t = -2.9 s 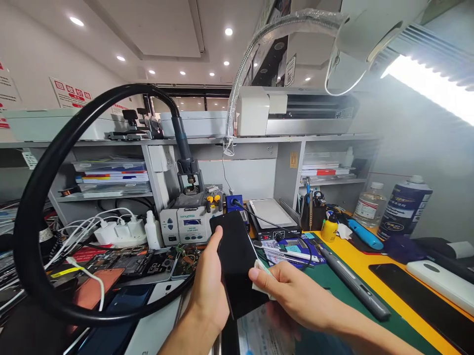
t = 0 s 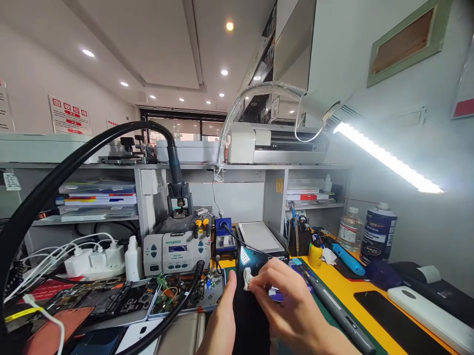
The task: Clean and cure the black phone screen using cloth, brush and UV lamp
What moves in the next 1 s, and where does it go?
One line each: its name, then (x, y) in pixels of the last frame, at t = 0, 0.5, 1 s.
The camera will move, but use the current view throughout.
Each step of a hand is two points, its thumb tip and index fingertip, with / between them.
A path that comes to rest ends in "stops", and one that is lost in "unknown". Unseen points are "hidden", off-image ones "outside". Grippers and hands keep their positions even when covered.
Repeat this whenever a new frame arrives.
black-screen phone with pink back: hidden (259, 302) (252, 292)
small white cleaning cloth: (248, 279) (259, 252) (238, 288)
right hand: (256, 284)/(252, 295) (267, 259)/(262, 263) (249, 291)/(244, 299)

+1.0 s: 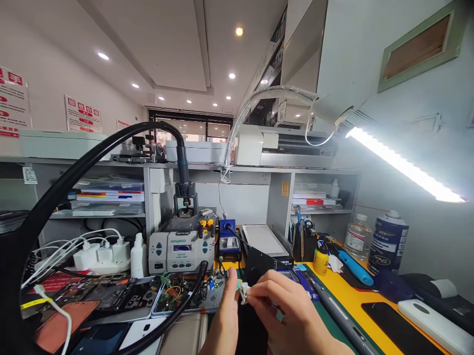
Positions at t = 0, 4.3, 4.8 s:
right hand: (255, 295)/(250, 303) (279, 263)/(274, 258) (287, 263)/(280, 275)

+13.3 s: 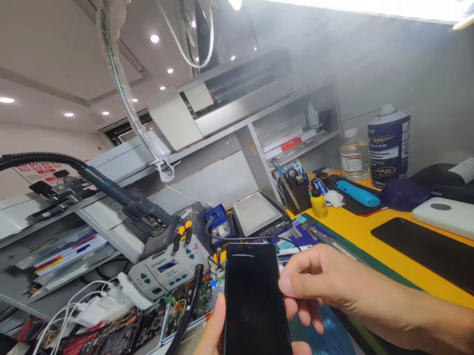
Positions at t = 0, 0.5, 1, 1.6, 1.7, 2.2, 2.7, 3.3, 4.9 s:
black-screen phone with pink back: (254, 308) (255, 306) (274, 309) (279, 322) (279, 321) (279, 321) (278, 341) (275, 349) outside
small white cleaning cloth: hidden hidden hidden (304, 264) (301, 262) (301, 265) (299, 280) (297, 293) hidden
right hand: (278, 290)/(292, 310) (278, 288)/(293, 307) (276, 264)/(287, 276) (276, 268)/(286, 271) (276, 274)/(286, 270) (276, 276)/(286, 271) (275, 291)/(296, 301) (276, 314)/(301, 317) (278, 292)/(300, 317)

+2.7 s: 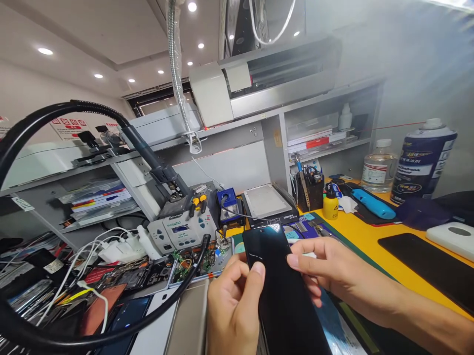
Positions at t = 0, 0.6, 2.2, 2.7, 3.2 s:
black-screen phone with pink back: (283, 296) (279, 301) (286, 307) (291, 293) (273, 271)
small white cleaning cloth: (309, 256) (306, 266) hidden hidden hidden
left hand: (263, 261)/(256, 298) (237, 250)/(243, 300) (253, 256)/(256, 288) (267, 273)/(263, 293) (254, 262)/(257, 284)
right hand: (287, 260)/(301, 273) (285, 276)/(304, 285) (288, 262)/(304, 284) (290, 249)/(304, 266) (286, 253)/(297, 266)

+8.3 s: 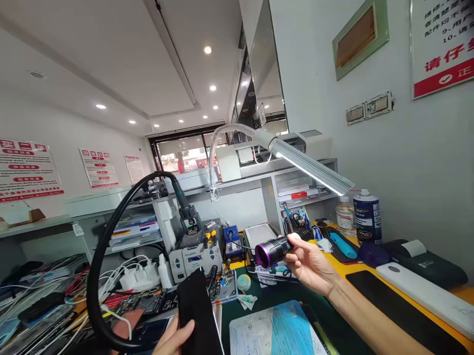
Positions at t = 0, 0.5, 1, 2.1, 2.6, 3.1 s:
black UV flashlight: (283, 247) (282, 241) (279, 249) (259, 217) (254, 221) (255, 222)
right hand: (283, 239)/(283, 240) (276, 242)/(277, 230) (266, 258)/(272, 241) (242, 222)/(249, 225) (237, 226)/(245, 229) (237, 229)/(243, 233)

